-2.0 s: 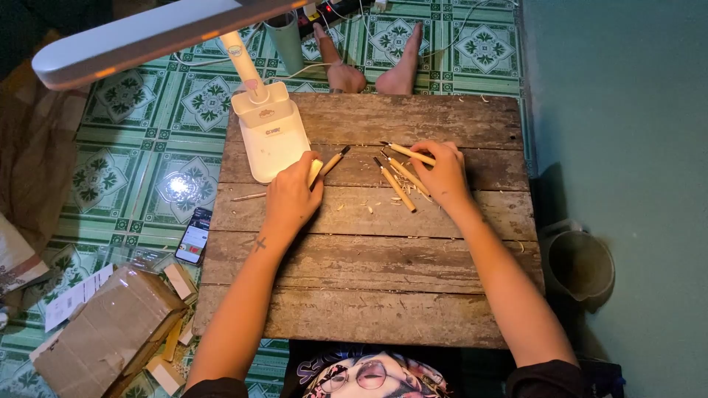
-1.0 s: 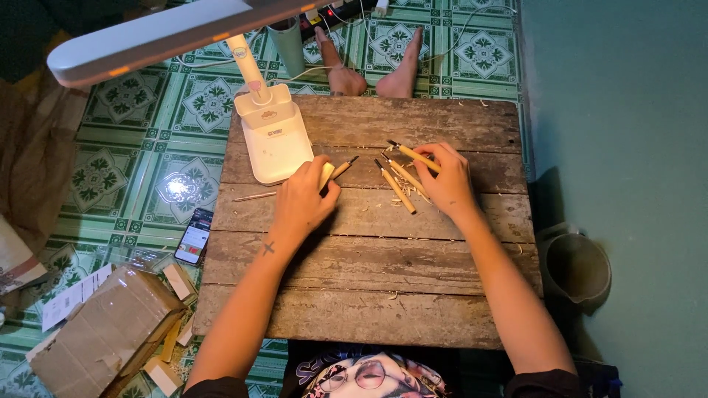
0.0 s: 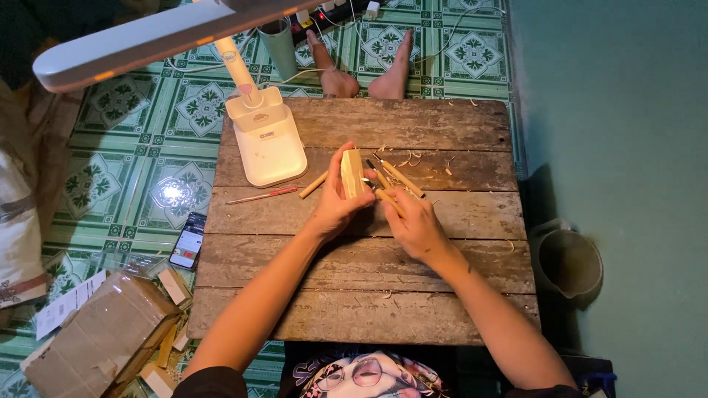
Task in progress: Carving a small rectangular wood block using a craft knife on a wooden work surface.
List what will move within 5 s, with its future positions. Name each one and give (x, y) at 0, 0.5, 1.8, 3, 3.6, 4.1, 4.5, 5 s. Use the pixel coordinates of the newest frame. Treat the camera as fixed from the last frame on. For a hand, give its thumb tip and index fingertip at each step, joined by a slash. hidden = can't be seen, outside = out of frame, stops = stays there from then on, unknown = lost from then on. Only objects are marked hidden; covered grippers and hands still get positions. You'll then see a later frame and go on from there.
small rectangular wood block: (352, 175) (359, 179) (362, 183) (361, 181) (358, 183) (362, 182) stops
left hand: (376, 196)/(348, 141) (381, 197)/(362, 149) (372, 185)/(369, 162) (384, 197)/(371, 159) (379, 194)/(370, 160) (384, 198)/(371, 153) (385, 196)/(373, 154) (386, 199)/(378, 164)

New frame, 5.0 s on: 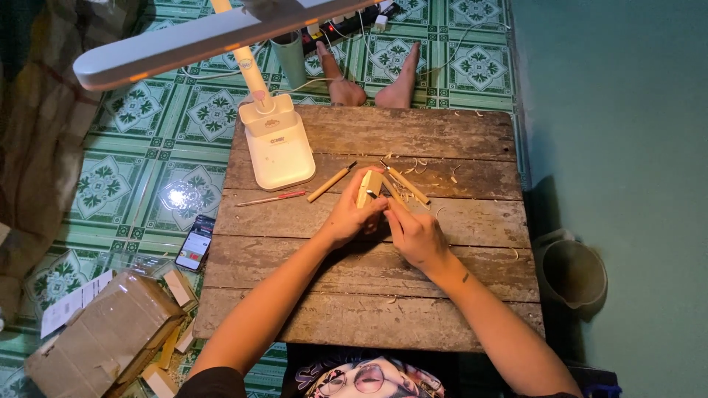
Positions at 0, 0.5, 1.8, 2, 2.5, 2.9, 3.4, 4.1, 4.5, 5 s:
left hand: (390, 204)/(382, 169) (384, 192)/(387, 175) (396, 199)/(389, 193) (396, 199)/(389, 195) (399, 198)/(386, 201) (400, 186)/(392, 202) (391, 197)/(387, 184) (393, 201)/(392, 181) (394, 196)/(391, 190) (397, 192)/(389, 191)
right hand: (388, 212)/(384, 200) (385, 204)/(389, 189) (392, 209)/(390, 194) (392, 209)/(391, 194) (392, 208)/(394, 190) (391, 203)/(394, 186) (393, 208)/(390, 189) (392, 208)/(389, 194) (393, 207)/(394, 191) (392, 203)/(394, 186)

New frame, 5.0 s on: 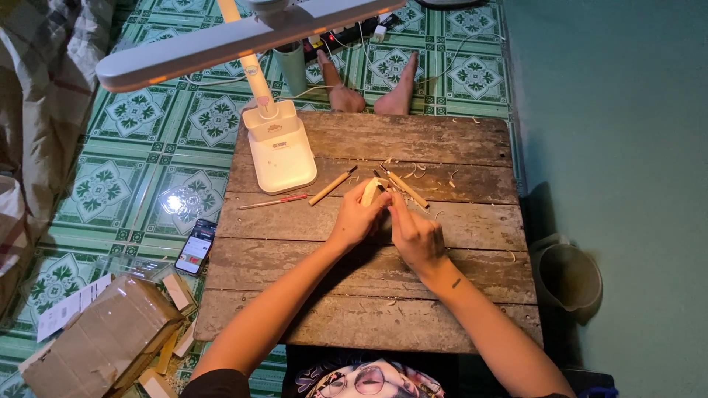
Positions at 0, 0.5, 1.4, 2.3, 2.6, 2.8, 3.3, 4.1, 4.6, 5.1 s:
small rectangular wood block: (373, 192) (370, 191) (373, 200) (372, 189) (369, 190) (369, 191) (366, 207) (360, 196) (347, 190) (348, 198)
wooden-handled carving knife: (386, 195) (386, 190) (400, 199) (404, 204) (397, 200) (397, 200) (402, 218) (395, 220) (376, 229) (391, 216)
left hand: (396, 195)/(389, 195) (394, 195)/(385, 184) (368, 180)/(381, 180) (385, 195)/(374, 174) (388, 197)/(373, 176) (384, 198)/(375, 178) (371, 217)/(368, 200) (367, 201)/(360, 189) (354, 193)/(346, 183) (353, 202)/(346, 191)
right hand: (392, 206)/(394, 189) (391, 203)/(392, 185) (397, 201)/(395, 195) (396, 202)/(395, 197) (400, 200)/(400, 196) (403, 202)/(402, 194) (398, 221)/(397, 215) (395, 227)/(396, 208) (383, 239)/(377, 224) (396, 227)/(394, 207)

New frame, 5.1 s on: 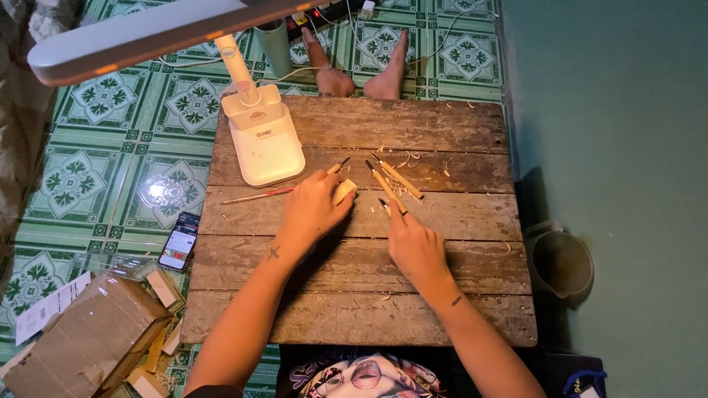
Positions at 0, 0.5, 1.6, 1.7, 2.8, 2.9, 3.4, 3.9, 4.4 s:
small rectangular wood block: (343, 191) (344, 192) (357, 202) (360, 205) (359, 211) stops
wooden-handled carving knife: (388, 210) (386, 211) (382, 219) (383, 222) (398, 228) (397, 228) (374, 214) (360, 206) (358, 206)
left hand: (349, 196)/(341, 184) (347, 198)/(340, 184) (356, 214)/(357, 195) (357, 216)/(360, 198) (350, 224)/(354, 194) (346, 223)/(349, 200) (355, 229)/(358, 195) (357, 234)/(364, 177) (355, 228)/(363, 190)
right hand: (393, 222)/(391, 201) (391, 224)/(387, 201) (383, 227)/(380, 207) (385, 232)/(380, 212) (400, 232)/(391, 219) (397, 233)/(388, 219) (383, 222)/(374, 212) (365, 213)/(359, 199) (371, 215)/(360, 199)

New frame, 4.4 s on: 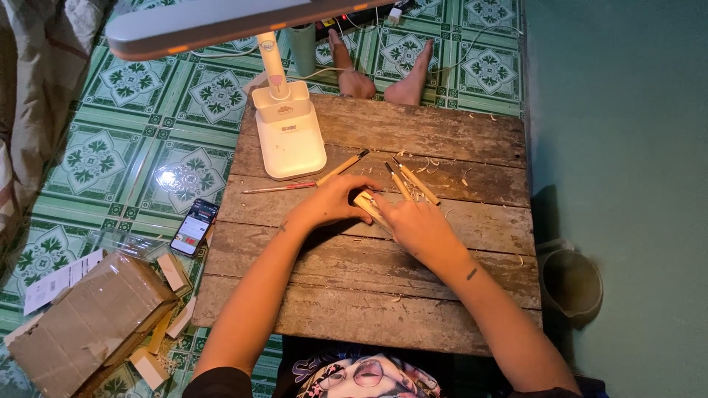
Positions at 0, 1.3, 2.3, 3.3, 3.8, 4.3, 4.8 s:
wooden-handled carving knife: (376, 205) (409, 225) (405, 216) (398, 217) (412, 228) (400, 202) (403, 199)
right hand: (388, 214)/(378, 197) (427, 242)/(412, 219) (413, 223)/(404, 207) (424, 232)/(400, 208) (427, 237)/(417, 220) (416, 214)/(405, 201) (394, 200)/(394, 202)

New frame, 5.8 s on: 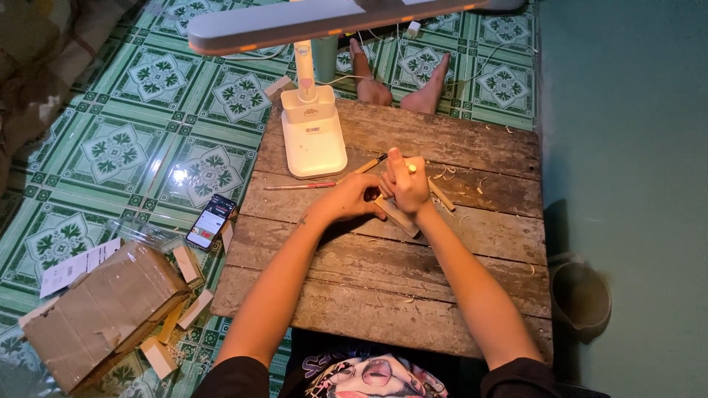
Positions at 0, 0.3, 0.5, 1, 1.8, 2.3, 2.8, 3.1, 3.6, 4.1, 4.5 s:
small rectangular wood block: (396, 216) (397, 215) (397, 215) (397, 215) (397, 214) (399, 215) (395, 207) (395, 190) (404, 188) (404, 188) (378, 187)
wooden-handled carving knife: (410, 172) (418, 173) (420, 173) (422, 185) (434, 201) (447, 212) (487, 208) (428, 209) (437, 212) (435, 218) (452, 221)
left hand: (382, 221)/(379, 198) (383, 222)/(381, 196) (383, 223)/(381, 196) (384, 225)/(380, 197) (384, 225)/(383, 197) (385, 226)/(384, 199) (383, 217)/(384, 192) (381, 197)/(381, 181) (375, 180)/(384, 170) (389, 180)/(395, 158) (374, 167)/(392, 153)
right hand: (395, 145)/(398, 187) (405, 148)/(405, 186) (405, 147)/(408, 186) (407, 157)/(410, 196) (420, 173)/(423, 213) (433, 184)/(433, 225) (479, 182)/(478, 219) (405, 204)/(415, 182) (412, 199)/(422, 187) (414, 198)/(418, 193) (436, 200)/(428, 197)

